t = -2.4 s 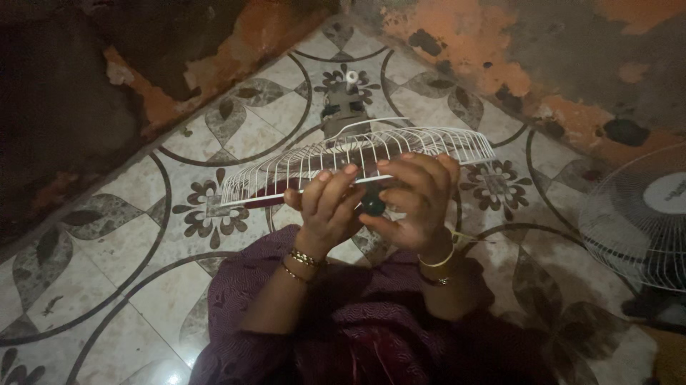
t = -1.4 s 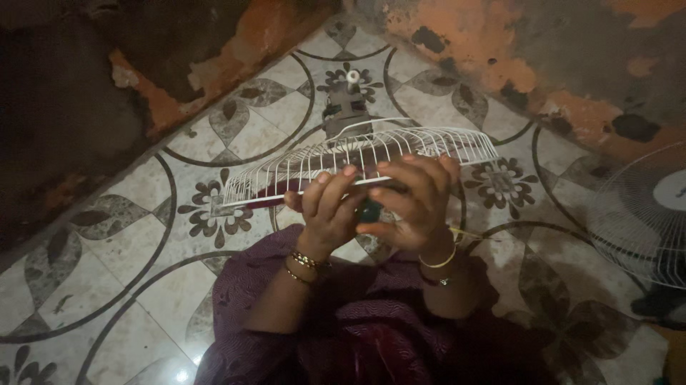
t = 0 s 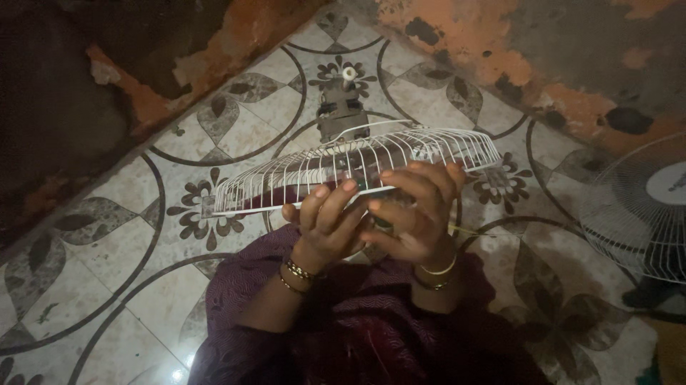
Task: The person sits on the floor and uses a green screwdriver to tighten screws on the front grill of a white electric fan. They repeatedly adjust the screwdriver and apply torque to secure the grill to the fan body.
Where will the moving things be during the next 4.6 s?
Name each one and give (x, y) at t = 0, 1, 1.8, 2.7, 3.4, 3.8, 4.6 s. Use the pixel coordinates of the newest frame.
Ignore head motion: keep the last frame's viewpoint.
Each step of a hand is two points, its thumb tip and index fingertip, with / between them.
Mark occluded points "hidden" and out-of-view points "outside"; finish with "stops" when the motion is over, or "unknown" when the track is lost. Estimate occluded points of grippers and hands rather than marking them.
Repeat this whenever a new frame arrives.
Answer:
green-handled screwdriver: (379, 217) (368, 226) (365, 214) hidden hidden (371, 218) (414, 224)
left hand: (374, 214)/(368, 197) (379, 222)/(364, 193) (375, 211)/(357, 206) (362, 204)/(361, 194) (370, 208)/(358, 187) (379, 212)/(363, 184) (330, 199)/(334, 159)
right hand: (361, 236)/(376, 204) (357, 249)/(369, 216) (358, 234)/(375, 208) (363, 233)/(359, 202) (379, 218)/(354, 191) (353, 222)/(366, 198) (433, 250)/(447, 254)

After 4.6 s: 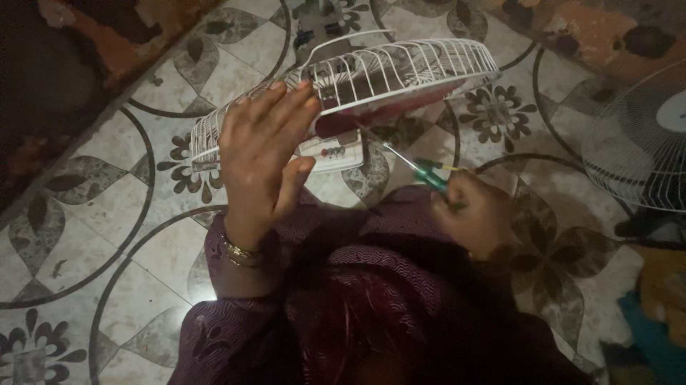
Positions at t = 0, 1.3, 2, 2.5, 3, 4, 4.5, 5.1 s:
green-handled screwdriver: (416, 169) (413, 182) (411, 176) (402, 174) (397, 176) (384, 160) (375, 180) (367, 199)
white table fan with red blades: (343, 94) (340, 81) (333, 88) (335, 84) (334, 85) (336, 83) (336, 76) (333, 85)
left hand: (312, 148)/(316, 97) (300, 184)/(300, 128) (307, 178)/(303, 153) (302, 154)/(296, 135) (312, 145)/(306, 122) (289, 149)/(282, 130) (291, 181)/(277, 117) (359, 214)/(360, 206)
right hand: (435, 196)/(451, 200) (425, 193)/(419, 177) (402, 194)/(401, 182) (394, 191)/(395, 174) (388, 191)/(388, 177) (385, 165)/(388, 141) (426, 183)/(423, 177) (397, 217)/(392, 199)

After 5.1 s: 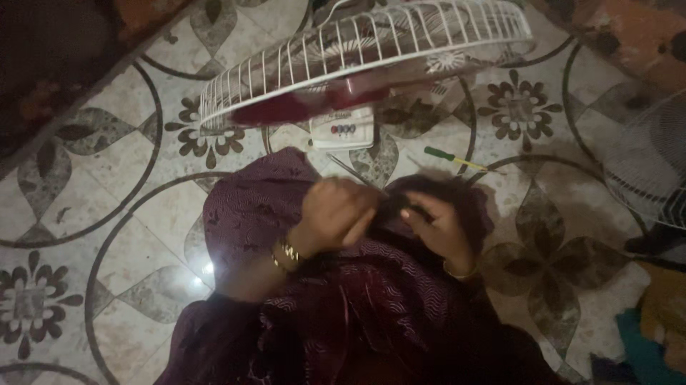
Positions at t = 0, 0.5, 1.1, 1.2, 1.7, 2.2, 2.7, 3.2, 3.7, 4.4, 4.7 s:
green-handled screwdriver: (375, 190) (404, 171) (407, 174) (407, 174) (416, 179) (407, 184) (396, 177) (407, 182) (405, 185) (406, 184) (379, 140)
left hand: (368, 207)/(370, 198) (372, 174)/(371, 163) (369, 153)/(381, 150) (360, 145)/(374, 139) (351, 117)/(363, 118) (351, 117)/(367, 120) (351, 118)/(373, 117) (352, 120)/(363, 117) (351, 114)/(373, 120) stops
right hand: (405, 211)/(401, 192) (398, 175)/(422, 157) (404, 190)/(435, 179) (403, 189)/(432, 180) (417, 191)/(451, 186) (407, 197)/(443, 199) (402, 195)/(431, 197) (411, 200)/(441, 205) (411, 203)/(440, 210) (411, 206)/(442, 216) (384, 164)/(399, 164)

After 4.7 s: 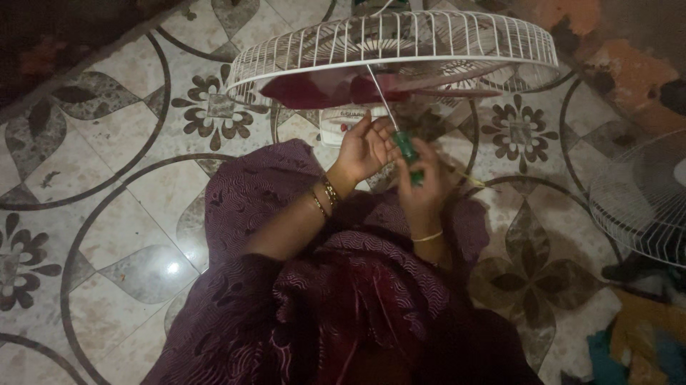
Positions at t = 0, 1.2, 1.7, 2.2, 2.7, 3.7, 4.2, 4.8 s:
green-handled screwdriver: (399, 136) (427, 181) (446, 172) (461, 168) (454, 157) (453, 163) (459, 161) (442, 153)
white table fan with red blades: (386, 62) (386, 62) (391, 62) (414, 69) (417, 75) (411, 74) (411, 75) (407, 63)
left hand: (367, 111)/(391, 119) (366, 114)/(385, 121) (373, 117)/(386, 124) (370, 128)/(389, 127) (363, 133)/(381, 132) (370, 131)/(391, 126) (397, 154)/(385, 121) (368, 140)/(371, 123)
right hand: (399, 159)/(415, 160) (438, 189)/(440, 189) (451, 189)/(481, 184) (457, 180)/(481, 171) (445, 165)/(468, 158) (444, 175)/(474, 166) (451, 172)/(477, 164) (434, 167)/(466, 164)

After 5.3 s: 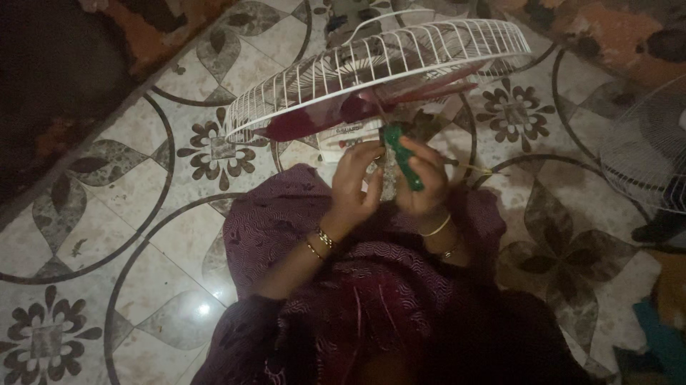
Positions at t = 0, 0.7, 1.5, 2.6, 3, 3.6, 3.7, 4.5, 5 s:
green-handled screwdriver: (396, 143) (425, 130) (433, 136) (405, 175) (425, 167) (433, 166) (435, 164) (459, 149) (400, 178)
left hand: (378, 165)/(380, 148) (317, 152)/(282, 135) (369, 175)/(381, 164) (359, 167)/(367, 161) (358, 157)/(362, 150) (353, 154)/(332, 129) (354, 156)/(319, 129) (372, 170)/(374, 158) (362, 162)/(367, 155)
right hand: (395, 163)/(415, 153) (442, 146)/(463, 131) (434, 153)/(443, 131) (417, 191)/(421, 174) (434, 181)/(442, 168) (442, 179)/(458, 172) (442, 179)/(459, 172) (460, 167)/(481, 166) (400, 177)/(407, 170)

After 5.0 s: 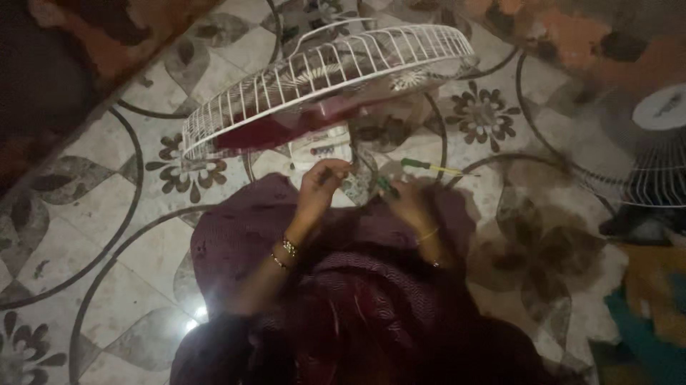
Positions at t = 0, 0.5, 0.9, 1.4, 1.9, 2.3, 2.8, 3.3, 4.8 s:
green-handled screwdriver: (381, 181) (398, 171) (397, 132) (437, 159) (410, 171) (408, 177) (367, 173) (361, 173) (375, 244)
left hand: (341, 167)/(346, 159) (331, 155)/(330, 145) (350, 162)/(356, 158) (353, 161)/(328, 139) (367, 182)/(343, 151) (375, 199)/(354, 171) (369, 203)/(351, 168) (365, 202)/(348, 162) (374, 233)/(361, 197)
right hand: (380, 180)/(387, 172) (407, 188)/(410, 167) (415, 146)/(433, 124) (474, 171)/(499, 161) (423, 195)/(457, 195) (425, 195)/(452, 197) (363, 192)/(390, 191) (361, 195)/(381, 201) (382, 270)/(382, 237)

